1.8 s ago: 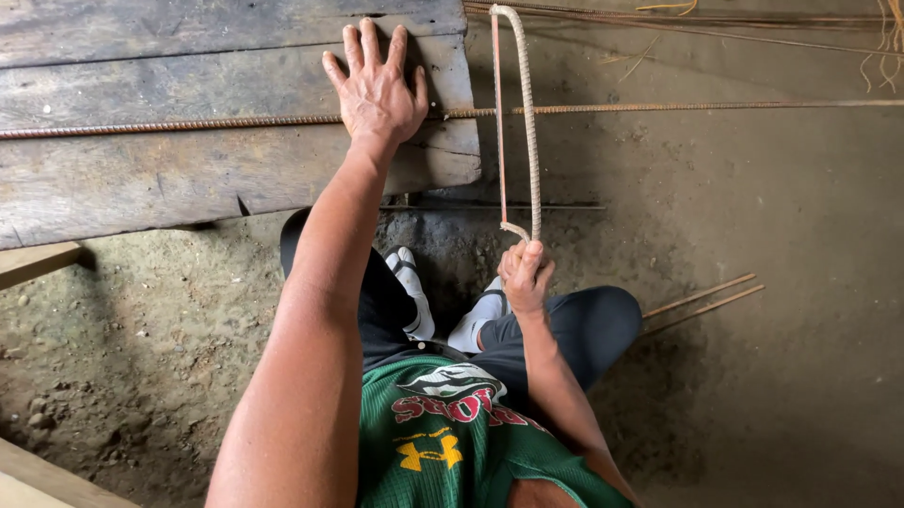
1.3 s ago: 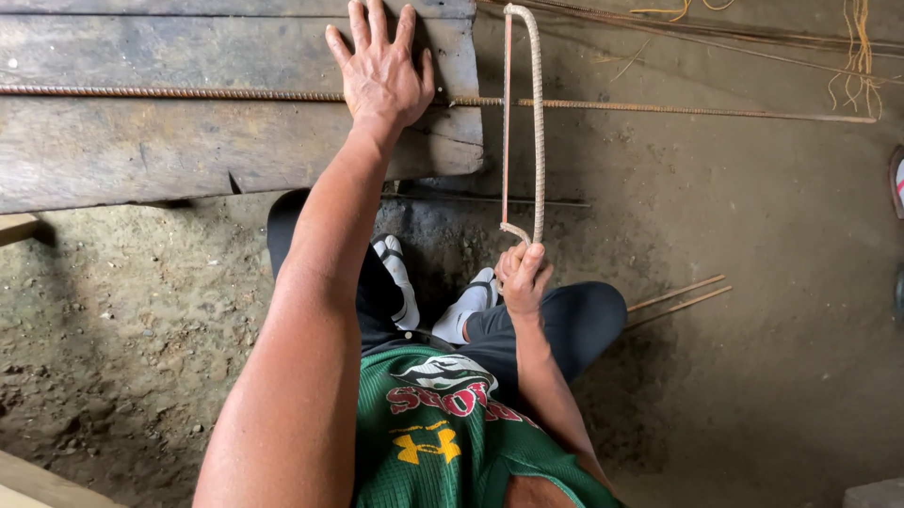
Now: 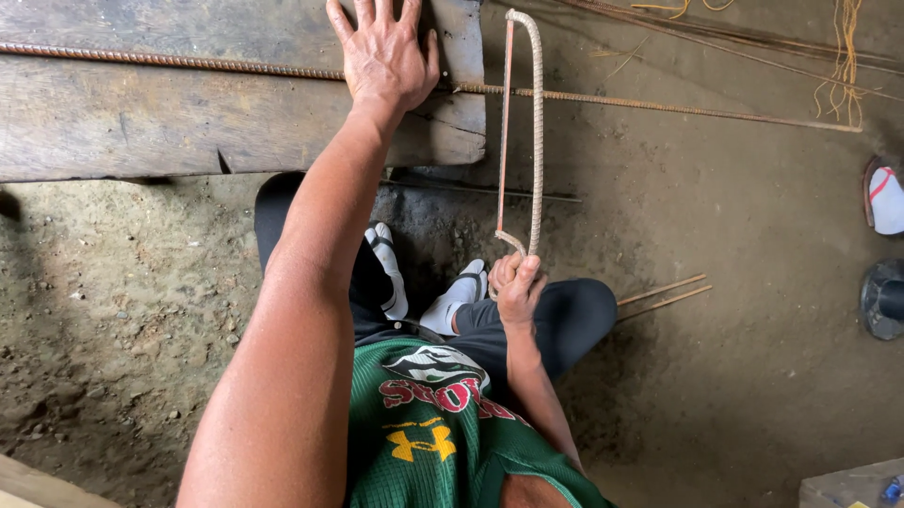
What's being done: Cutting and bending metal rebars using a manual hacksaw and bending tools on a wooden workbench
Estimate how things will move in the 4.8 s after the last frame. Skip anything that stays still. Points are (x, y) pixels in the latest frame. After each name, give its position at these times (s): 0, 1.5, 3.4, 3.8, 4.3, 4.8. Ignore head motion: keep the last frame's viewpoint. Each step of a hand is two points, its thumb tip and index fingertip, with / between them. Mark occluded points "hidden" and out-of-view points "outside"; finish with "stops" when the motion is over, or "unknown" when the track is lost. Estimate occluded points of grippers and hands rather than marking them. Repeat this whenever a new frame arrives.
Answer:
hacksaw with bent rebar frame: (525, 138) (527, 150) (542, 167) (526, 164) (520, 175) (523, 113)
left hand: (431, 34)/outside (431, 34)/outside (488, 97)/(476, 89) (501, 98)/(485, 91) stops
right hand: (534, 257)/(516, 283) (536, 269)/(517, 294) (531, 288)/(521, 299) (520, 286)/(513, 308) (516, 295)/(509, 314) (522, 235)/(520, 230)

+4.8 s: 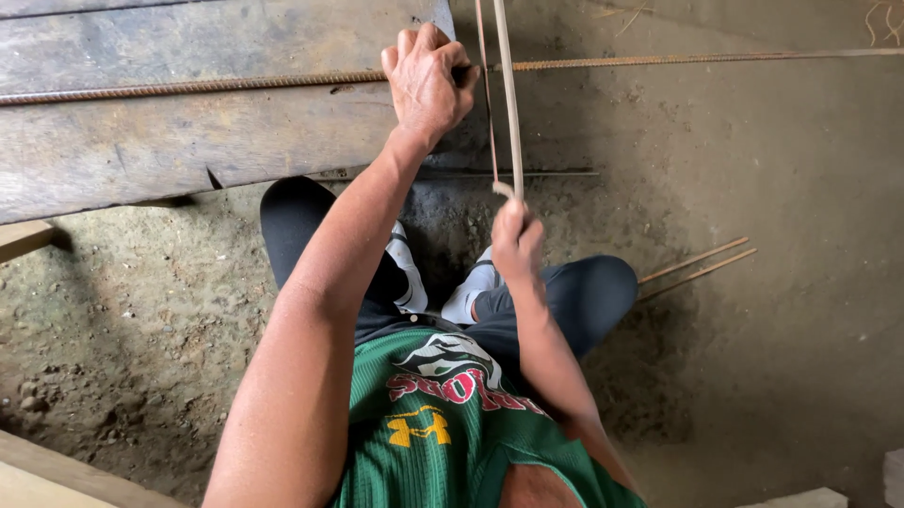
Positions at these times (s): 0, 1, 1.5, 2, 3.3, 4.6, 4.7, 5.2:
hacksaw with bent rebar frame: (503, 82) (525, 127) (517, 131) (518, 131) (502, 35) outside outside (493, 27)
left hand: (476, 68)/(458, 69) (474, 67)/(462, 60) (452, 72)/(460, 76) (473, 73)/(457, 71) (469, 56)/(453, 60) (462, 71)/(453, 67) (464, 69)/(454, 66) (466, 64)/(456, 58)
right hand: (518, 210)/(517, 205) (533, 263)/(532, 275) (526, 254)/(519, 281) (523, 266)/(520, 283) (516, 166)/(513, 155) (495, 94)/(486, 121) (492, 105)/(481, 125) (500, 159)/(502, 165)

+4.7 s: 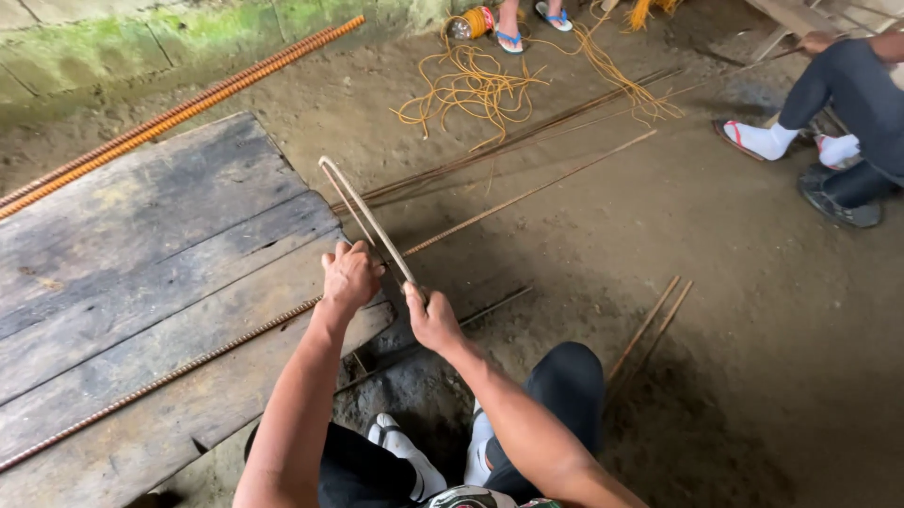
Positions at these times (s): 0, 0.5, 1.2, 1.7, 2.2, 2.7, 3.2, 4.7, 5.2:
hacksaw with bent rebar frame: (369, 223) (387, 242) (378, 231) (394, 243) (435, 312) (381, 234) (383, 230) (363, 213) (407, 265)
left hand: (382, 274)/(374, 276) (382, 271)/(374, 270) (308, 252)/(293, 240) stops
right hand: (405, 287)/(407, 304) (434, 319)/(439, 324) (424, 311)/(429, 294) (447, 325)/(446, 318) (478, 395)/(486, 394) (423, 312)/(430, 320) (447, 318)/(435, 311) (409, 278)/(411, 291) (453, 350)/(458, 350)

